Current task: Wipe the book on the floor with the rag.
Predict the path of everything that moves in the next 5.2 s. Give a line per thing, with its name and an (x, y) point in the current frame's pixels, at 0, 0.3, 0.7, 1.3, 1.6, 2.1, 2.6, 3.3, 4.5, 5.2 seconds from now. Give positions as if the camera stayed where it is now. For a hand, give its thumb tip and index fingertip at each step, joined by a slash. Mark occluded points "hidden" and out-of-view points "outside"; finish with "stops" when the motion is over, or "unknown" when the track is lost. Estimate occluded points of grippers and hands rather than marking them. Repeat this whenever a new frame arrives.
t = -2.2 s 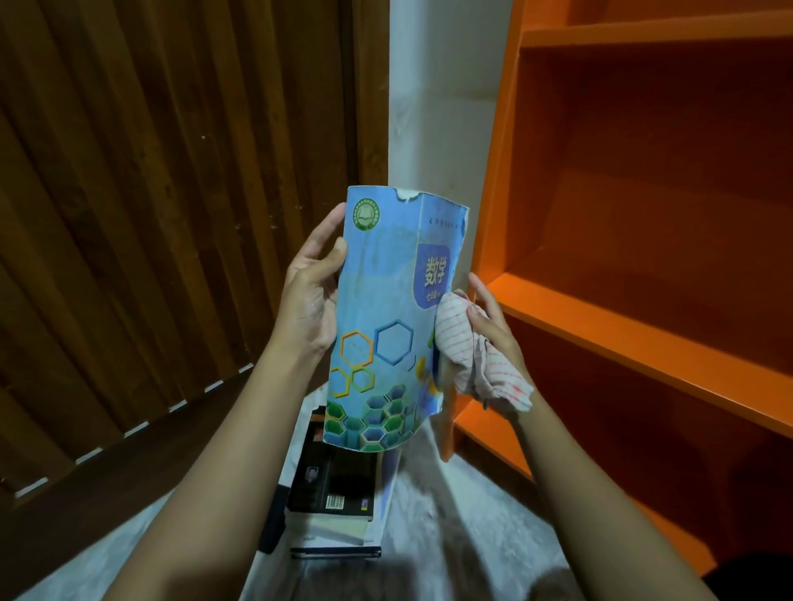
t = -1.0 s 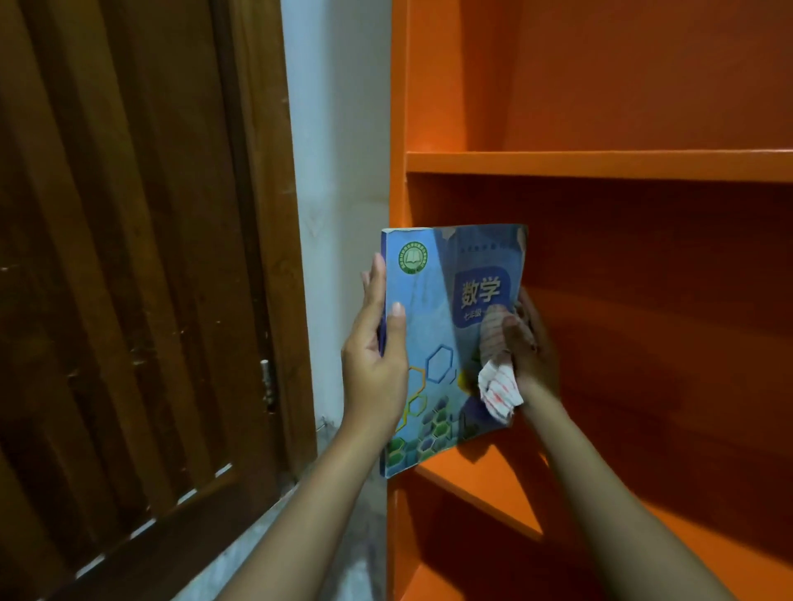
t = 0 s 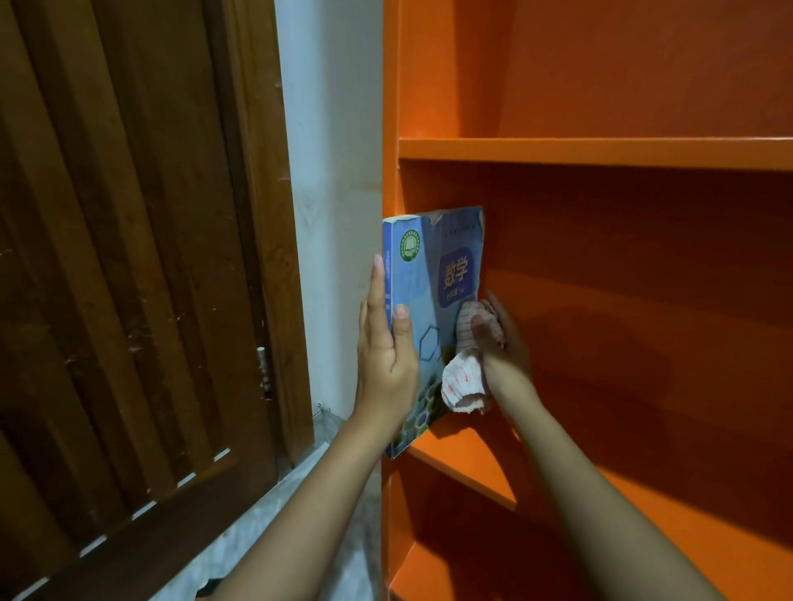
blue math textbook: (432, 325) (432, 326) (435, 330) (424, 342) stops
white rag with red stripes: (470, 359) (477, 361) (484, 362) (403, 466) outside outside outside (247, 572) outside (277, 564)
left hand: (405, 302)/(379, 256) (405, 301)/(383, 251) (411, 295)/(383, 245) (292, 390)/(288, 350) (214, 550)/(210, 527) outside outside (189, 582)/(194, 545) (17, 542)/outside unknown
right hand: (469, 314)/(482, 291) (478, 313)/(491, 291) (489, 316)/(497, 287) (385, 387)/(377, 350) (265, 556)/(255, 522) outside outside (258, 517)/(277, 493) (152, 513)/(122, 471) (277, 487)/(293, 439)

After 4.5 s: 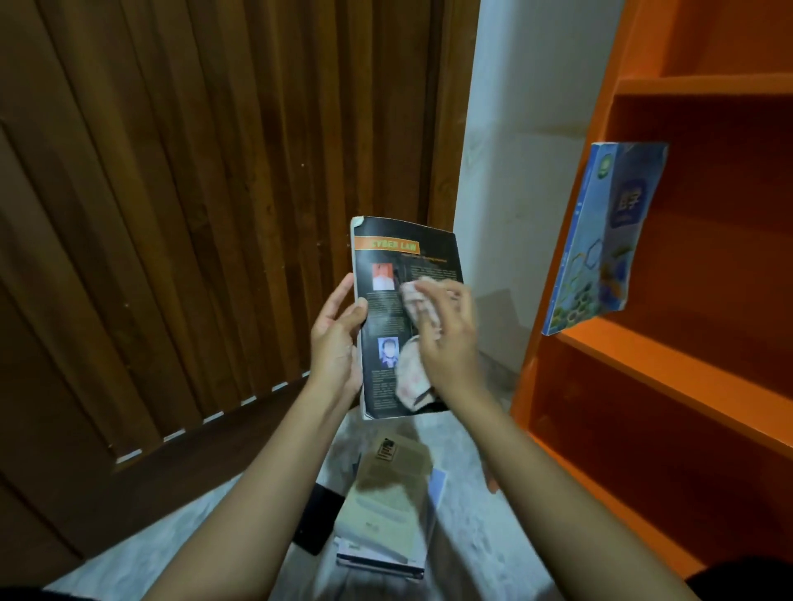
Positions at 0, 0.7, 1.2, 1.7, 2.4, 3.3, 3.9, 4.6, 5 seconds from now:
white rag with red stripes: (416, 351) (487, 357) (499, 371) (475, 395) (483, 361) (499, 347) (461, 404) (459, 356) (439, 404)
black Cyber Law book: (405, 318) (433, 312) (453, 307) (456, 320) (436, 342) (463, 340) (455, 305) (452, 346) (449, 355)
right hand: (424, 310)/(414, 282) (493, 312)/(501, 289) (484, 332)/(509, 296) (476, 352)/(496, 309) (498, 299)/(505, 287) (513, 299)/(513, 302) (466, 347)/(463, 335) (450, 289)/(439, 276) (411, 366)/(392, 355)

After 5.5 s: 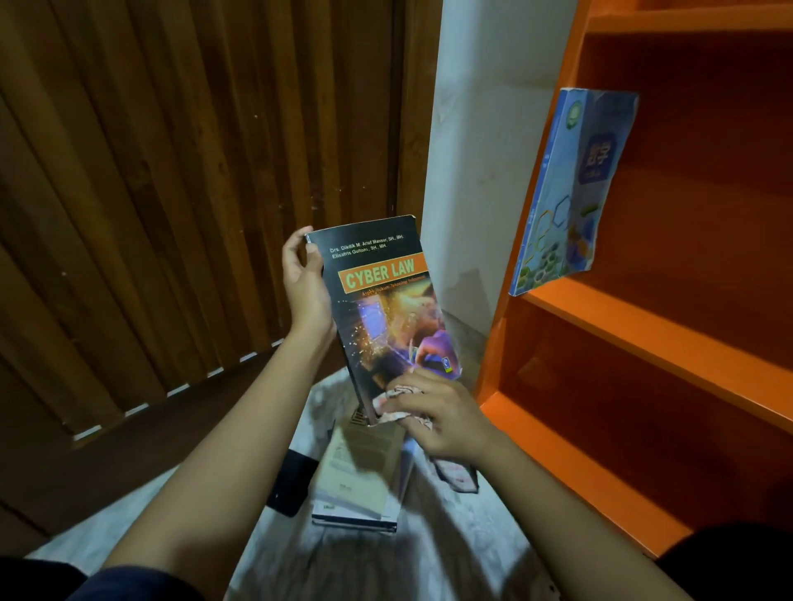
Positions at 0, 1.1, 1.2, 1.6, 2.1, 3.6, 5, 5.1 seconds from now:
white rag with red stripes: (428, 440) (530, 317) (561, 304) (641, 224) (613, 219) (514, 307) (390, 459) (393, 464)
black Cyber Law book: (384, 316) (462, 308) (489, 294) (597, 214) (577, 211) stops
left hand: (311, 243)/(311, 231) (423, 194)/(428, 174) (450, 180)/(452, 158) (597, 102)/(591, 62) (577, 146)/(558, 95) (441, 227)/(437, 208) (338, 443)/(334, 443) (337, 445)/(333, 444)
right hand: (399, 410)/(379, 406) (548, 256)/(555, 236) (577, 236)/(587, 215) (687, 157)/(707, 133) (643, 165)/(663, 146) (512, 257)/(507, 232) (389, 421)/(394, 424) (393, 428)/(401, 422)

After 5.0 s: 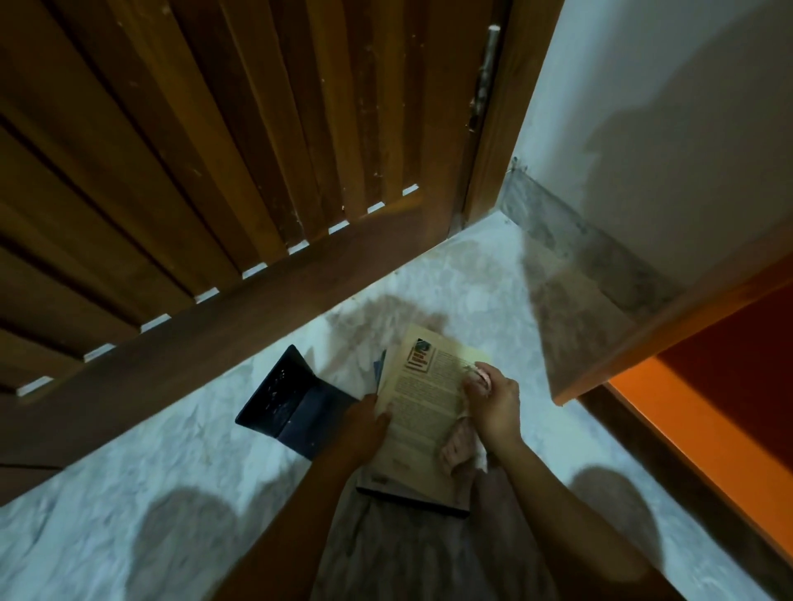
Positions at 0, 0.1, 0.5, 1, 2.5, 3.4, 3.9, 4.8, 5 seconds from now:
white rag with red stripes: (462, 427) (465, 433) (468, 436) (454, 453) (670, 230) (588, 453) outside outside outside
left hand: (390, 402)/(383, 393) (388, 405)/(381, 395) (383, 405)/(377, 393) (386, 409)/(372, 388) (529, 384)/(510, 256) (407, 301)/(349, 180) (479, 294)/(400, 107) (504, 129)/outside unknown
right hand: (463, 378)/(467, 373) (468, 385)/(477, 371) (461, 394)/(465, 376) (444, 395)/(454, 374) (766, 67)/(764, 3) (569, 314)/(555, 238) (776, 317)/outside outside unknown

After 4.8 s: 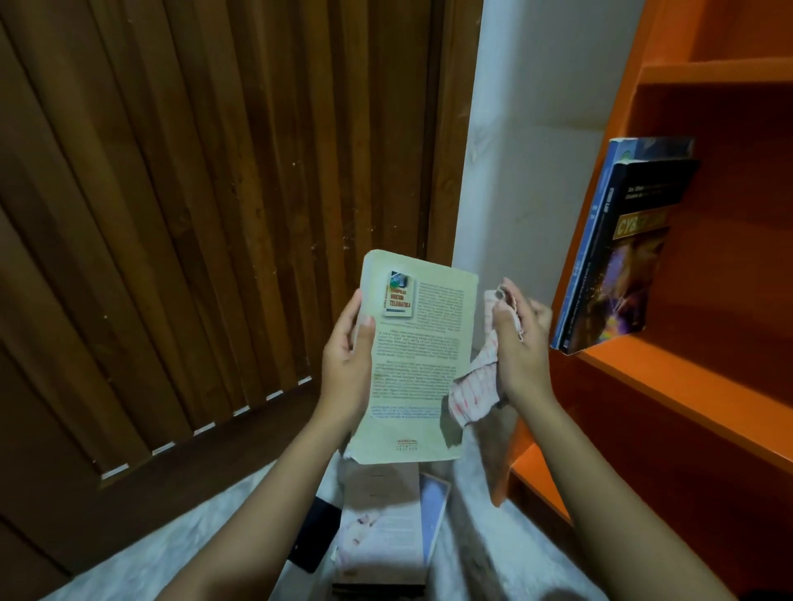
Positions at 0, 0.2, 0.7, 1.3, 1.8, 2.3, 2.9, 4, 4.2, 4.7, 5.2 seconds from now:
white rag with red stripes: (483, 366) (433, 340) (416, 376) (390, 409) (477, 359) (470, 405) (455, 415) (416, 352) (426, 326) (456, 383) (407, 424)
pale green Kompilasi Hukum Telematika book: (413, 357) (429, 378) (443, 357) (392, 321) (409, 337) (415, 335) (431, 343) (424, 382) (421, 386) (399, 366) (396, 343)
left hand: (374, 320)/(364, 289) (407, 332)/(397, 302) (396, 326)/(386, 297) (341, 320)/(330, 306) (353, 314)/(342, 293) (361, 300)/(355, 273) (457, 285)/(398, 232) (369, 296)/(349, 263) (367, 294)/(352, 263) (347, 284)/(335, 262) (322, 277)/(307, 266)
right hand: (498, 302)/(504, 278) (437, 270)/(430, 248) (409, 307)/(401, 289) (393, 395)/(379, 370) (477, 299)/(488, 273) (445, 356)/(468, 308) (432, 372)/(462, 312) (408, 292)/(414, 258) (427, 272)/(429, 241) (455, 335)/(452, 311) (382, 393)/(370, 367)

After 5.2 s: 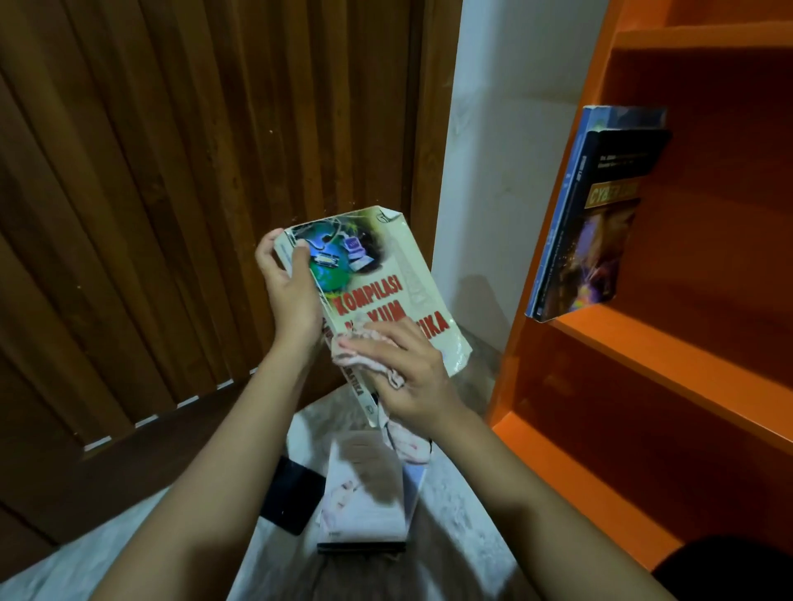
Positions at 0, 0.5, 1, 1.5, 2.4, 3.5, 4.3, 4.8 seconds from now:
white rag with red stripes: (384, 384) (434, 359) (614, 301) (661, 285) (633, 264) (704, 263) (438, 417) (411, 497)
pale green Kompilasi Hukum Telematika book: (374, 310) (366, 325) (536, 290) (607, 271) (589, 252) (616, 244) (627, 229) hidden
left hand: (300, 243)/(285, 233) (310, 243)/(297, 228) (519, 174)/(513, 151) (635, 169)/(620, 134) (630, 180)/(609, 119) (622, 170)/(601, 116) (366, 368)/(359, 363) (338, 466)/(324, 458)
right hand: (360, 356)/(348, 331) (435, 311)/(430, 296) (639, 232)/(636, 222) (714, 229)/(712, 227) (666, 214)/(665, 206) (755, 194)/(763, 183) (419, 375)/(415, 366) (395, 459)/(395, 453)

